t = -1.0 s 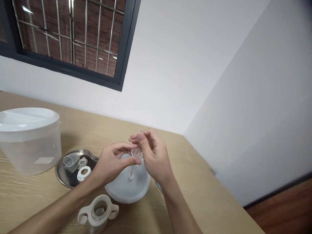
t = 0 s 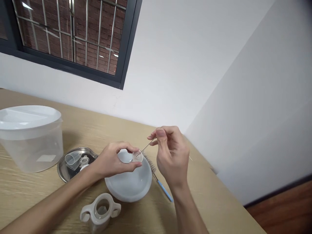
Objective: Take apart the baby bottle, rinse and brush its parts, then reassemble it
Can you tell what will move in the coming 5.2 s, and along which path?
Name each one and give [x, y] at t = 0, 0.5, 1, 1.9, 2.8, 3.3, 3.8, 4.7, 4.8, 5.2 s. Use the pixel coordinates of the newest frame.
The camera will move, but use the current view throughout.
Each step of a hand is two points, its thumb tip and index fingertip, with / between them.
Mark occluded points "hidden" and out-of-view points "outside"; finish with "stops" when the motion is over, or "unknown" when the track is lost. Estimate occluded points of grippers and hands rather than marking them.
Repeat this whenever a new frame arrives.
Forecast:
clear bottle nipple with weighted straw: [137, 157] [136, 158] [136, 157] [133, 149] [137, 159] [140, 161] [139, 160] [140, 162] [141, 162] [136, 162]
thin wire straw brush: [145, 148] [149, 146] [166, 147] [129, 158] [142, 152] [142, 155] [143, 152] [144, 156] [145, 156] [135, 172]
left hand: [139, 164]/[138, 153] [139, 165]/[138, 155] [140, 166]/[137, 154] [137, 158]/[136, 142] [142, 166]/[139, 155] [143, 168]/[141, 155] [144, 162]/[139, 152] [145, 170]/[139, 156] [146, 172]/[141, 158] [141, 160]/[136, 149]
right hand: [158, 131]/[155, 136] [170, 127]/[166, 133] [207, 125]/[203, 133] [136, 136]/[134, 141] [150, 131]/[147, 137] [145, 131]/[142, 138] [146, 130]/[144, 137] [144, 133]/[142, 140] [147, 132]/[144, 139] [137, 139]/[136, 147]

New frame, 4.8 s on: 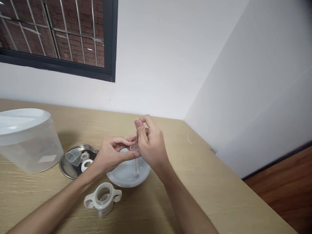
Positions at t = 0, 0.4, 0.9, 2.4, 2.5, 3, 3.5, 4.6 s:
clear bottle nipple with weighted straw: [135, 151] [129, 151] [131, 148] [129, 147] [129, 147] [132, 150] [133, 152] [136, 155]
thin wire straw brush: [136, 144] [129, 160] [132, 158] [132, 136] [132, 135] [137, 136] [140, 135] [164, 133]
left hand: [140, 159]/[134, 147] [134, 149]/[130, 139] [136, 155]/[131, 141] [133, 148]/[131, 139] [133, 148]/[132, 139] [136, 155]/[135, 145] [139, 158]/[136, 147] [139, 166]/[138, 150]
right hand: [135, 120]/[135, 128] [128, 129]/[128, 137] [129, 126]/[128, 134] [136, 122]/[135, 122] [135, 123]/[135, 126] [142, 120]/[143, 127] [148, 118]/[148, 124] [200, 107]/[192, 116]

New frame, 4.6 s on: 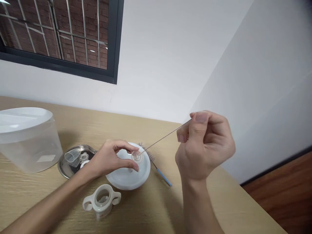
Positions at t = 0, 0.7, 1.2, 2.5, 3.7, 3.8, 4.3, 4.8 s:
clear bottle nipple with weighted straw: [136, 157] [131, 146] [129, 145] [132, 153] [83, 146] [82, 148] [96, 153] [95, 158]
thin wire straw brush: [165, 136] [140, 136] [129, 150] [166, 135] [164, 161] [164, 162] [166, 163] [174, 159]
left hand: [140, 168]/[138, 152] [136, 150]/[135, 139] [134, 147]/[130, 136] [136, 159]/[133, 149] [90, 148]/[87, 137] [89, 152]/[86, 141] [103, 156]/[100, 150] [91, 153]/[89, 154]
right hand: [201, 113]/[192, 120] [150, 120]/[148, 125] [132, 127]/[131, 131] [200, 110]/[195, 115] [181, 149]/[180, 152] [183, 149]/[183, 152] [188, 150]/[187, 153] [195, 153]/[194, 156]

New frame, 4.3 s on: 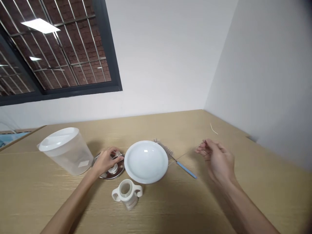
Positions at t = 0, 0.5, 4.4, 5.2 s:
thin wire straw brush: [183, 155] [196, 151] [183, 149] [157, 159]
left hand: [123, 157]/[120, 152] [111, 155]/[111, 157] [124, 202]/[127, 186] [124, 202]/[127, 185]
right hand: [204, 138]/[205, 142] [220, 140]/[218, 144] [196, 158]/[202, 164] [173, 162]/[178, 168]

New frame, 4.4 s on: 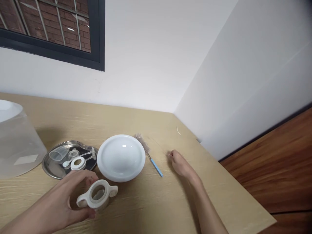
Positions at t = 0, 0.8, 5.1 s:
thin wire straw brush: [157, 146] [136, 155] [129, 158]
left hand: [91, 208]/[98, 187] [92, 208]/[98, 186] [33, 216]/[46, 210]
right hand: [166, 154]/[170, 158] [152, 159]/[154, 164] unknown

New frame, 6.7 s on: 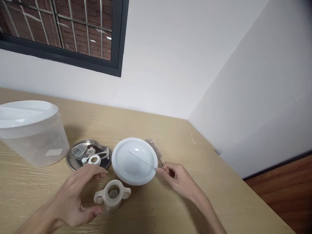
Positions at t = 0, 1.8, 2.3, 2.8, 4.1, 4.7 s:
baby bottle with white handles: [113, 196] [98, 185] [107, 182] [85, 158] [95, 165] [98, 170]
blue-handled bottle brush: [159, 159] [176, 140] [179, 144] [178, 144] [149, 174] [151, 179]
left hand: [101, 200]/[105, 173] [105, 192]/[101, 170] [109, 190]/[108, 167] [91, 164]/[86, 147] [101, 172]/[103, 154] [102, 177]/[106, 162]
right hand: [158, 169]/[169, 178] [183, 153]/[180, 153] [180, 154]/[184, 155] [180, 153]/[180, 149] [160, 180]/[153, 174] [163, 184]/[156, 179]

